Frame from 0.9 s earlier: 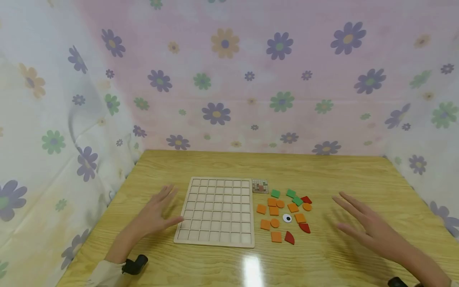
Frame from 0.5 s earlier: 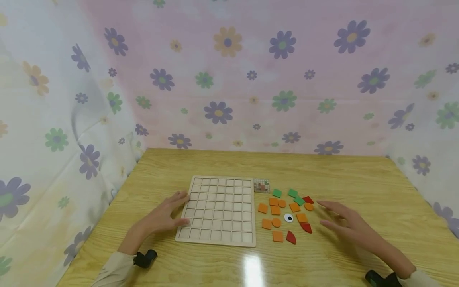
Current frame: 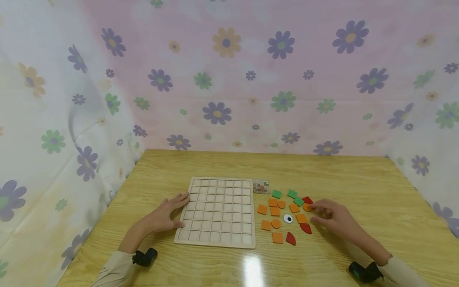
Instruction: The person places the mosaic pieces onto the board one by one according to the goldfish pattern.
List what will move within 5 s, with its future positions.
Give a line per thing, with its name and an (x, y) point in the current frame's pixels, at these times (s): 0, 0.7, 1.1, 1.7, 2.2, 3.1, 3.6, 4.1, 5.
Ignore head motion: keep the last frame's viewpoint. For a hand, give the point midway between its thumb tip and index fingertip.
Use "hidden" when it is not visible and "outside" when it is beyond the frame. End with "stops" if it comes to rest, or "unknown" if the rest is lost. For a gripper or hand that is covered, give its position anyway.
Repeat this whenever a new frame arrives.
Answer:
rounded orange mosaic piece: (307, 207) (305, 208) (305, 208) (282, 202) (256, 198) (215, 197) (198, 196) (191, 198) (193, 197)
right hand: (314, 214) (309, 210) (309, 210) (286, 204) (259, 200) (216, 199) (199, 199) (194, 199) (213, 207)

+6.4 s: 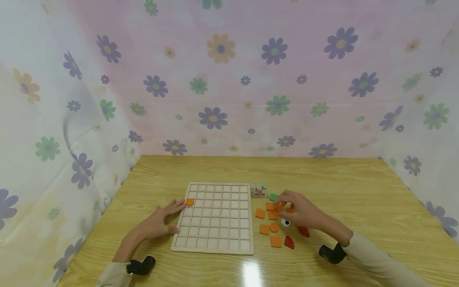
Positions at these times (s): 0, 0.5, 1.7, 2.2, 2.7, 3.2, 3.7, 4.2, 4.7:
rounded orange mosaic piece: (278, 208) (278, 208) (276, 205) (264, 207) (253, 209) (237, 212) (220, 216) (205, 221) (192, 220)
right hand: (279, 212) (282, 211) (278, 207) (267, 209) (255, 212) (240, 215) (221, 220) (206, 224) (193, 225)

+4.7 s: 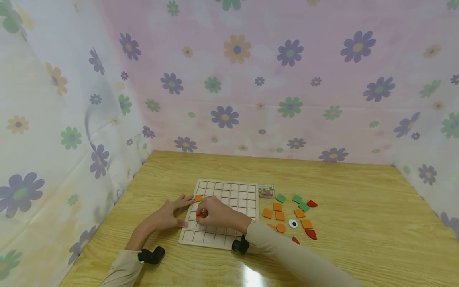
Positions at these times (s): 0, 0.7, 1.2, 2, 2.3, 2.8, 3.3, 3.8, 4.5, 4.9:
rounded orange mosaic piece: (280, 228) (280, 228) (280, 228) hidden hidden hidden hidden (282, 228) (279, 228) (270, 227)
right hand: (202, 220) (195, 218) (197, 217) (216, 221) (229, 223) (252, 225) (272, 229) (283, 233) (284, 232) (274, 230)

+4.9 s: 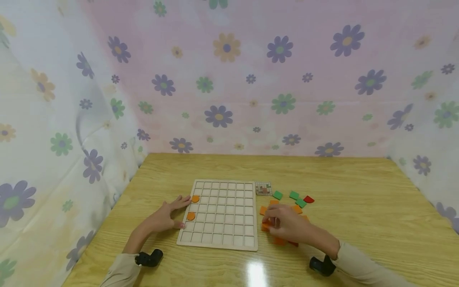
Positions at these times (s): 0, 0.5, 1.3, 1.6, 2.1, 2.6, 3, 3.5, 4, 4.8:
rounded orange mosaic piece: (266, 225) (250, 225) (225, 227) (216, 226) (208, 227) stops
right hand: (270, 228) (252, 229) (226, 230) (218, 230) (211, 229) (215, 229) (227, 233) (251, 224) (276, 215) (301, 197)

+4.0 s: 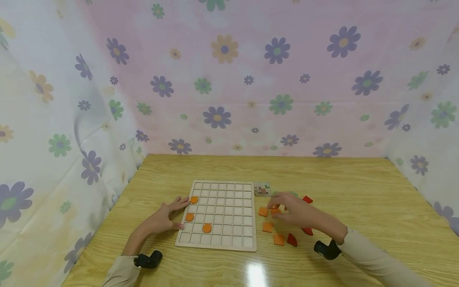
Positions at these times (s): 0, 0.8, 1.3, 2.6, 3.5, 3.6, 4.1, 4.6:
red quarter-circle mosaic piece: (308, 199) (306, 199) (305, 199) (309, 210) (274, 207) (269, 207) (253, 207) (237, 206)
right hand: (274, 215) (299, 197) (308, 201) (314, 212) (279, 208) (274, 208) (258, 209) (242, 209)

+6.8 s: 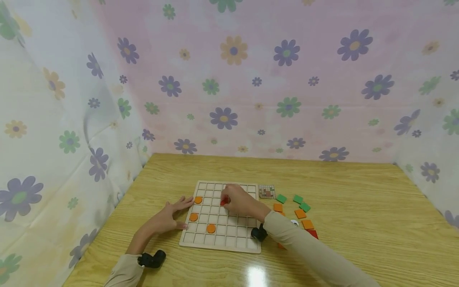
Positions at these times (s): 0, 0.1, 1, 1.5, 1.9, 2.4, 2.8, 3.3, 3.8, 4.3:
red quarter-circle mosaic piece: (224, 203) (224, 203) (219, 203) (217, 202) (219, 202) (222, 201) (220, 200) (215, 201) stops
right hand: (227, 206) (226, 206) (223, 203) (221, 202) (221, 204) (225, 204) (224, 202) (220, 205) stops

